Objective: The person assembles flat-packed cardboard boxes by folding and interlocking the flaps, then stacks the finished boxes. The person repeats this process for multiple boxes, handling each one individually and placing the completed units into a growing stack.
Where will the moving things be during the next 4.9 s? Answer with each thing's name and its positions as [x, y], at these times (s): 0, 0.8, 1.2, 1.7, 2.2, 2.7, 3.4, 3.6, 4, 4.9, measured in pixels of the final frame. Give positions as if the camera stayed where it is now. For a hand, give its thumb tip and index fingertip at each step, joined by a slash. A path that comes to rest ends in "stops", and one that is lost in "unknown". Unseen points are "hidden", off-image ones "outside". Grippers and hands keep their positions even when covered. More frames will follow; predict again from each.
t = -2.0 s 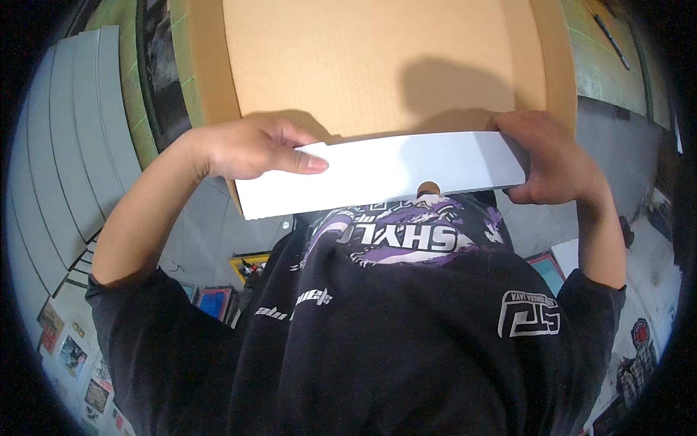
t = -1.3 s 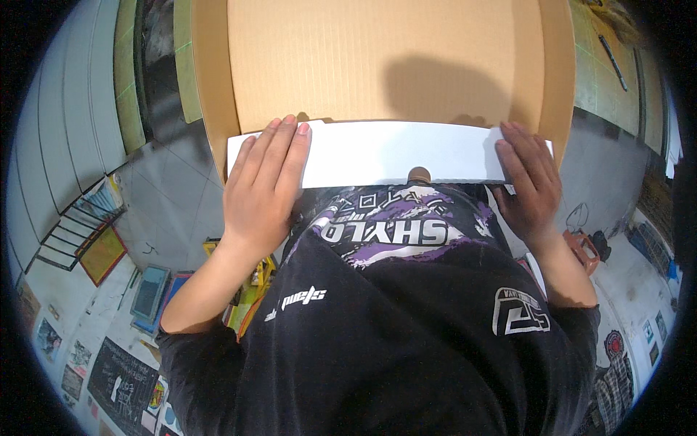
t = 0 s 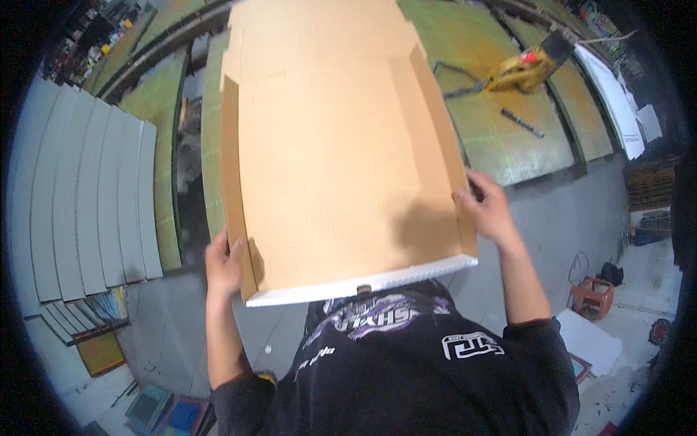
white folding cardboard box: [346, 174] [344, 167] [336, 157] [321, 149] [307, 151] [317, 156] [322, 163] [333, 170] [334, 179] [336, 179]
left hand: [240, 243]/[235, 222] [244, 83]/[237, 91] [231, 76]/[230, 82] [214, 57]/[204, 55] [173, 60]/[165, 54] [176, 67]/[187, 64] [202, 103]/[199, 107] [211, 116]/[216, 108] [216, 116]/[218, 107] [240, 104]/[243, 111]
right hand: [460, 193]/[462, 173] [409, 54]/[416, 55] [400, 55]/[410, 53] [386, 17]/[385, 10] [390, 15]/outside [381, 8]/outside [391, 11]/[393, 13] [393, 51]/[400, 50] [407, 74]/[395, 64] [387, 79]/[387, 77]

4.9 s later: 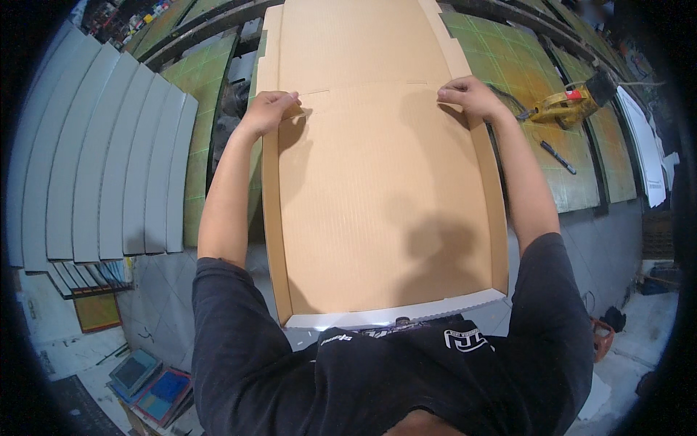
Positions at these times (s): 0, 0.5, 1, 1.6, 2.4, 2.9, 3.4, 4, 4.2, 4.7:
white folding cardboard box: [381, 185] [378, 179] [384, 165] [385, 148] [377, 165] [380, 187] [379, 200] [387, 193] [381, 182] [373, 165]
left hand: [295, 93]/[296, 101] [269, 73]/[267, 73] [238, 45]/[239, 42] [202, 64]/[247, 52] [258, 107]/[255, 100] [266, 134]/[254, 124] [253, 230]/[248, 194] [283, 248]/[305, 204] [282, 236]/[295, 197] [296, 212]/[295, 183]
right hand: [445, 94]/[443, 92] [453, 62]/[456, 64] [489, 28]/[484, 19] [492, 47]/[490, 48] [477, 90]/[472, 80] [478, 118]/[491, 101] [490, 195]/[498, 164] [459, 282]/[470, 194] [460, 265]/[470, 198] [485, 205]/[480, 178]

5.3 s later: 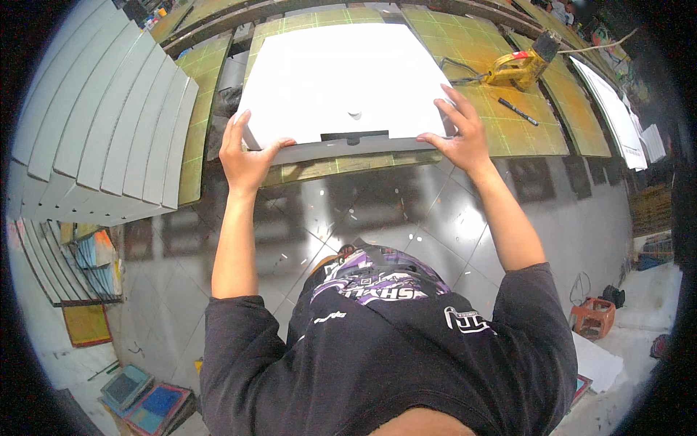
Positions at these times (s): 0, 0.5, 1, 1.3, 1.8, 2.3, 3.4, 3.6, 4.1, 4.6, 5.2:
left hand: [286, 139]/[248, 112] [284, 141]/[253, 125] [276, 144]/[257, 128] [278, 152]/[262, 133] [280, 148]/[264, 135] [277, 133]/[251, 125] [97, 215]/[91, 206] [101, 221]/[98, 215] [111, 231]/[109, 231] [125, 238]/[123, 237] [216, 233]/[213, 231]
right hand: [423, 136]/[436, 101] [422, 126]/[434, 105] [419, 134]/[429, 114] [417, 142]/[426, 122] [418, 142]/[427, 122] [403, 141]/[431, 107] unknown

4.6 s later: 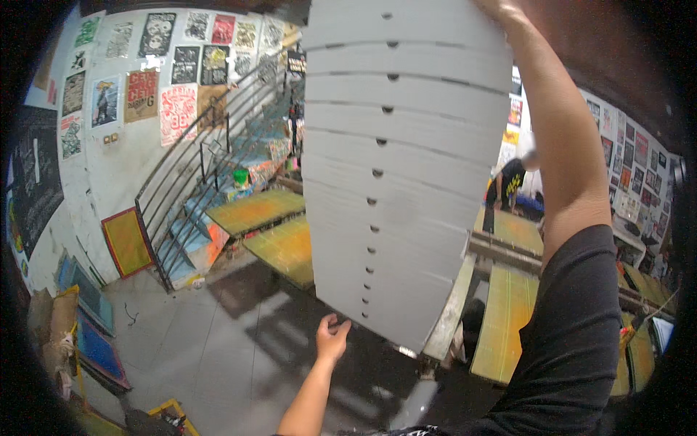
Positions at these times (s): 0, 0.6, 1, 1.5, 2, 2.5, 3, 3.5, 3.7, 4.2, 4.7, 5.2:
left hand: [343, 323]/[328, 316] [388, 381]/[377, 377] outside outside unknown
right hand: outside [436, 290]/[469, 261] unknown

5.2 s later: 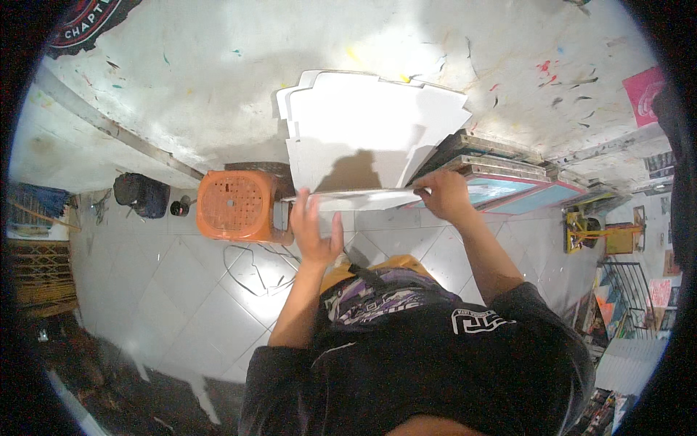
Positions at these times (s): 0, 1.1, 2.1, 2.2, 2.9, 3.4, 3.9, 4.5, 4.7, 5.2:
flat unfolded cardboard box blank: [354, 198] [460, 383] [510, 369] [510, 369] [568, 331] [586, 309] [611, 287] [615, 298] [616, 299] [613, 315]
left hand: [332, 213]/[310, 193] [464, 374]/[461, 367] [550, 338]/[551, 336] [552, 339]/[553, 337] [592, 308]/[592, 306] [604, 290]/[603, 289] [618, 285]/[615, 287] [611, 285]/[609, 280] [603, 273]/[598, 272] [613, 277]/[606, 275]
right hand: [421, 191]/[418, 187] outside [480, 415]/[476, 416] [485, 412]/[481, 413] [559, 371]/[557, 372] [583, 342]/[581, 346] [600, 314]/[599, 317] [617, 304]/[617, 303] [619, 308]/[619, 309] [621, 328]/[619, 330]

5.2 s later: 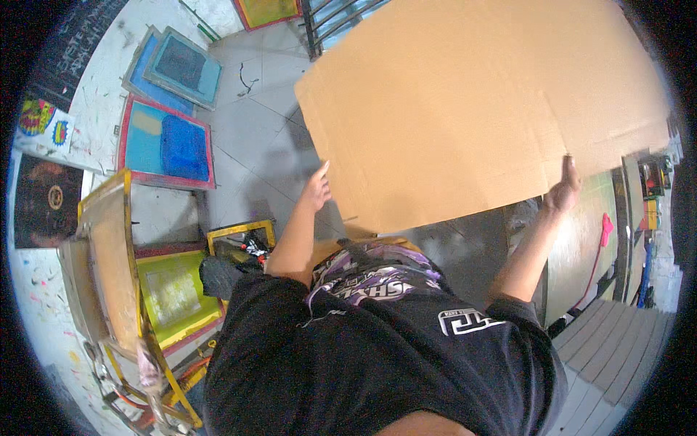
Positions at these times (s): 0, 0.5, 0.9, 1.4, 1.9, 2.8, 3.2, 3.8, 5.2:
flat unfolded cardboard box blank: [479, 109] [480, 39] [527, 60] [540, 66] [541, 37] [592, 115] [601, 86] [612, 77] [636, 121]
left hand: [325, 163]/[325, 171] [371, 38]/[372, 32] [454, 17]/[459, 14] [485, 11]/[492, 15] [503, 9]/[510, 16] [571, 56]/[573, 61] [580, 55]/[579, 64] [607, 67]/[610, 75] [634, 119]/[635, 126]
right hand: [570, 163]/[567, 156] [586, 141]/[580, 131] [572, 205]/[573, 203] [533, 169]/[545, 172] [536, 66]/[549, 85] [568, 70]/[575, 89] [584, 80]/[589, 95] [589, 52]/[592, 65] [624, 96]/[625, 103]

